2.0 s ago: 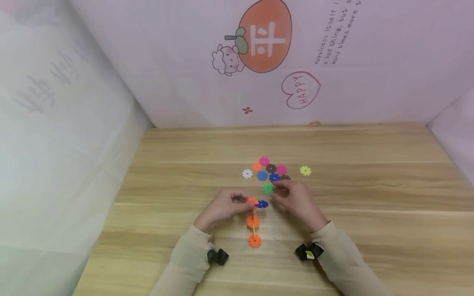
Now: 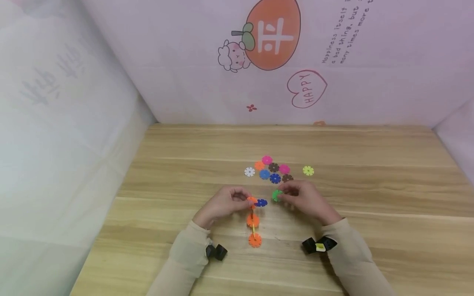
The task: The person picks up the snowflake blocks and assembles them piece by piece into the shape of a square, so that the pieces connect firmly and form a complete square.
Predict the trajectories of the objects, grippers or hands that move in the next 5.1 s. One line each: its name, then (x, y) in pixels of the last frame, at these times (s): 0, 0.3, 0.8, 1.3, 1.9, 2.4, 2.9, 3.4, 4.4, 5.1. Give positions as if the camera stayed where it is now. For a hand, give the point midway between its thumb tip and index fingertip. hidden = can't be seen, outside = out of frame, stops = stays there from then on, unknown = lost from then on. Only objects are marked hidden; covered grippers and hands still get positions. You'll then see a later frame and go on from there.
multicolored snowflake block chain: (253, 221) (252, 220) (251, 220) (253, 220) (255, 225) (255, 229) (255, 230) (255, 229) (257, 229) (263, 227)
dark blue snowflake block: (262, 202) (261, 202) (261, 202) (261, 202) (261, 206) (257, 211) (256, 212) stops
green snowflake block: (277, 196) (273, 199) (271, 200) (269, 201) (268, 204) (265, 206) (264, 206) (263, 206) (260, 205) (259, 203)
left hand: (257, 203) (256, 203) (256, 202) (257, 202) (259, 207) (265, 205) (268, 205) (266, 205) (263, 205) (262, 202)
right hand: (281, 196) (278, 200) (276, 202) (274, 202) (273, 204) (268, 206) (267, 205) (286, 189) (314, 169) (312, 171)

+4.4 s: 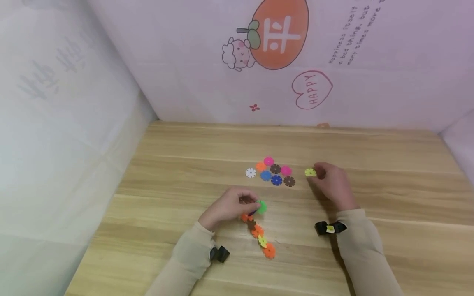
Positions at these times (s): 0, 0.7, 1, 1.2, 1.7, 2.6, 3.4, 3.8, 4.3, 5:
multicolored snowflake block chain: (258, 231) (264, 229) (264, 229) (265, 230) (265, 231) (264, 234) (260, 237) (272, 237) stops
dark blue snowflake block: (253, 212) (255, 211) (256, 212) (256, 212) (256, 213) (257, 214) (255, 215) (260, 219) (260, 221) (258, 223)
yellow snowflake block: (310, 173) (311, 174) (309, 177) (305, 181) (291, 185) (270, 199) (267, 204) (268, 204) (266, 205) (263, 203)
right hand: (317, 172) (315, 173) (312, 178) (309, 180) (296, 185) (274, 201) (272, 205) (273, 204) (271, 204) (295, 182)

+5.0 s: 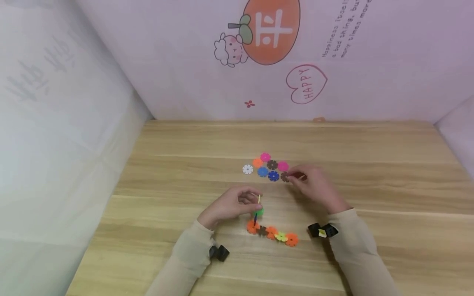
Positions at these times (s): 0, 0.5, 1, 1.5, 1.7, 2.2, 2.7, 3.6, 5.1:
brown snowflake block: (286, 177) (286, 176) (286, 177) (281, 181) (277, 181) (266, 189) (263, 193) (262, 196) (256, 198)
right hand: (291, 177) (292, 177) (291, 178) (288, 181) (284, 181) (272, 188) (267, 193) (266, 195) (278, 177)

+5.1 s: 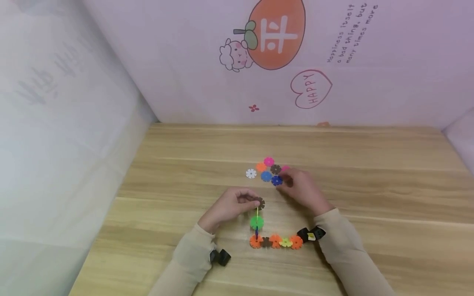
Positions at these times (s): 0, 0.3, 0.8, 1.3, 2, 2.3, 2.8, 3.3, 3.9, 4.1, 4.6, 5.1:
dark blue snowflake block: (277, 181) (277, 181) (281, 185) (277, 192) (270, 202) (270, 202) (265, 205) stops
right hand: (282, 182) (280, 182) (284, 187) (281, 195) (274, 205) (273, 205) (270, 208) (270, 205) (292, 181) (293, 174) (290, 172) (291, 178)

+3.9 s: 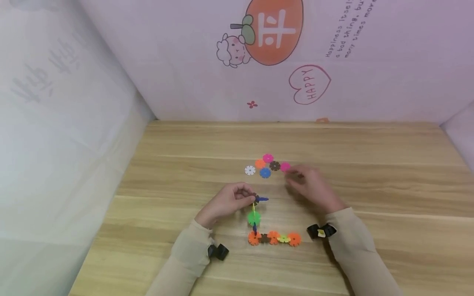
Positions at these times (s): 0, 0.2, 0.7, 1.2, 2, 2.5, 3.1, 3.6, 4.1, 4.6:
brown snowflake block: (256, 199) (254, 199) (255, 202) hidden hidden hidden hidden hidden hidden (246, 212)
pink snowflake block: (286, 167) (286, 167) (285, 168) (287, 174) (279, 188) (272, 198) (267, 198) stops
right hand: (291, 178) (292, 171) (288, 169) (290, 175) (283, 189) (276, 200) (272, 200) (272, 198) stops

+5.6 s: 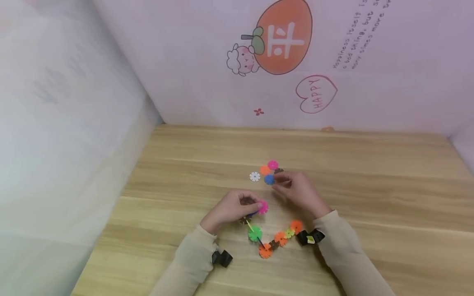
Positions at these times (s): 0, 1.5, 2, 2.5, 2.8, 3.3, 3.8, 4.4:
light blue snowflake block: (270, 179) (273, 190) (276, 195) (271, 201) stops
right hand: (277, 183) (279, 191) (281, 198) (277, 204) stops

